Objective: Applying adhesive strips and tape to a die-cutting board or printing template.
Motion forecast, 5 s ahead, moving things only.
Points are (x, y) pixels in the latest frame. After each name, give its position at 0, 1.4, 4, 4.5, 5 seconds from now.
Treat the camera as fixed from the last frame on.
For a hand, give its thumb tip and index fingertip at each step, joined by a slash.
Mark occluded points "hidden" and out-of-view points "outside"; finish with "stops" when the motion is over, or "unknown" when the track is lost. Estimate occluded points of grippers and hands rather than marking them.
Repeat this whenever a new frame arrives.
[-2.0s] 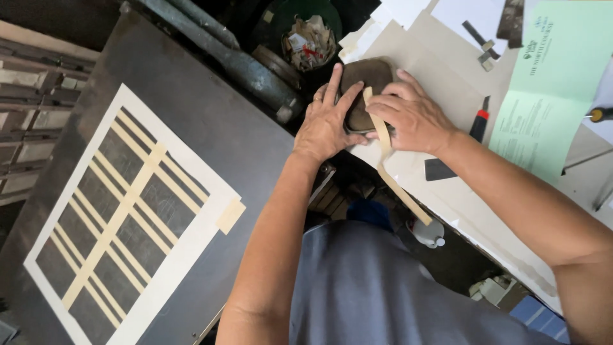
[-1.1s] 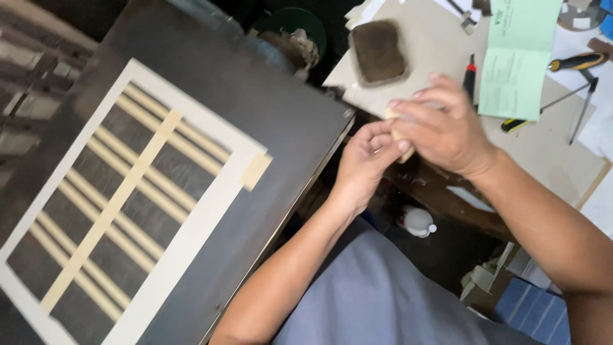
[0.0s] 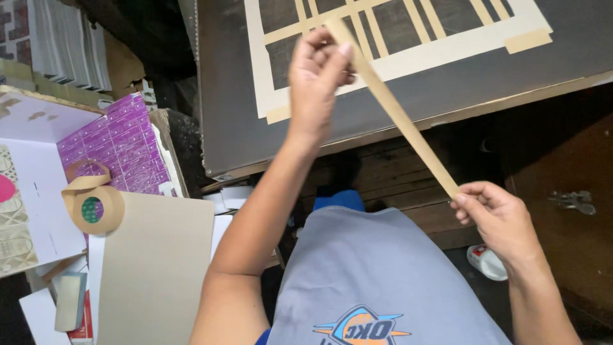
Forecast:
tan gummed paper tape strip: (395, 111) (282, 57) (286, 46) (276, 34) (264, 28)
left hand: (347, 45)/(346, 35) (258, 3)/(258, 5) (269, 67)/(269, 66) unknown
right hand: (460, 195)/(455, 191) (307, 111)/(312, 110) (290, 81)/(299, 76) (286, 79)/(296, 76) (275, 56)/(276, 54)

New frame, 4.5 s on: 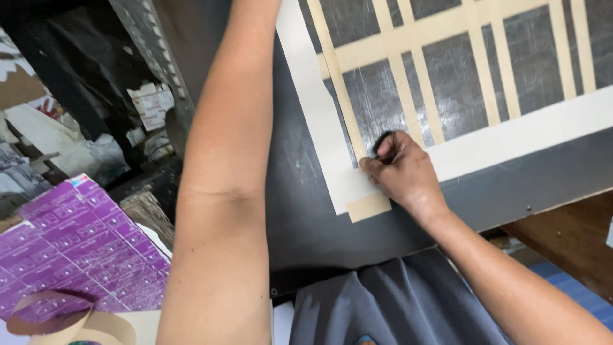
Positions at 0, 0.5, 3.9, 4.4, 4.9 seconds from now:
tan gummed paper tape strip: (334, 69) (324, 75) hidden hidden (365, 155)
right hand: (365, 161)/(383, 158) (358, 136)/(352, 124) unknown

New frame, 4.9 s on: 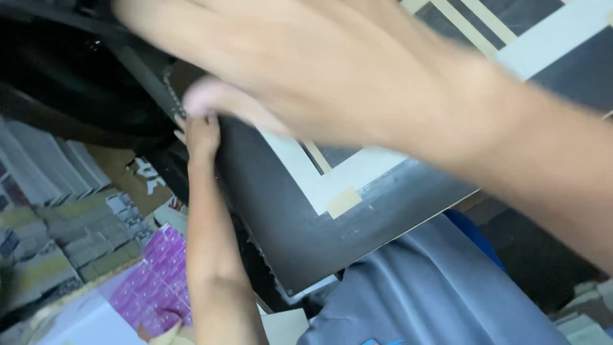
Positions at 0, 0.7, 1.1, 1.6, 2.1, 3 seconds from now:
left hand: (215, 117)/(198, 104) (307, 255)/(282, 260) (305, 250)/(287, 251) (301, 259)/(290, 257) (303, 261)/(297, 257) (308, 261)/(304, 258)
right hand: (250, 142)/(266, 101) outside outside outside outside outside

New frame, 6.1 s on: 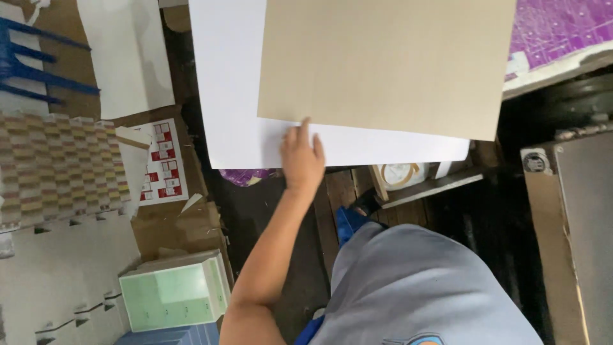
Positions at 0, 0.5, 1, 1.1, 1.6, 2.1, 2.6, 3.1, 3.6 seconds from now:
left hand: (323, 136)/(316, 118) (300, 86)/(295, 76) unknown

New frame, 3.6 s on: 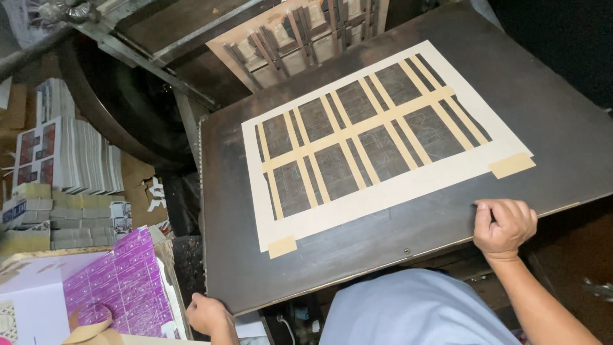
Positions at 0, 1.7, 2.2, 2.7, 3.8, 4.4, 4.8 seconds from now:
right hand: (482, 204)/(478, 210) (481, 204)/(478, 208) (480, 199)/(478, 204) (475, 199)/(473, 203) (456, 159)/(435, 154) (421, 166)/(402, 166) (446, 159)/(421, 149)

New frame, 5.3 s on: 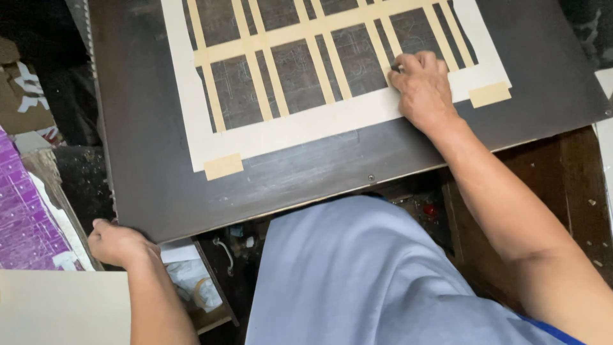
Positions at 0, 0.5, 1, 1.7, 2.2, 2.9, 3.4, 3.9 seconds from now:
right hand: (410, 86)/(389, 75) (418, 86)/(395, 79) (409, 90)/(386, 82) (415, 102)/(395, 83) (437, 81)/(424, 58) (403, 82)/(385, 69) (323, 97)/(298, 87) (216, 146)/(191, 132)

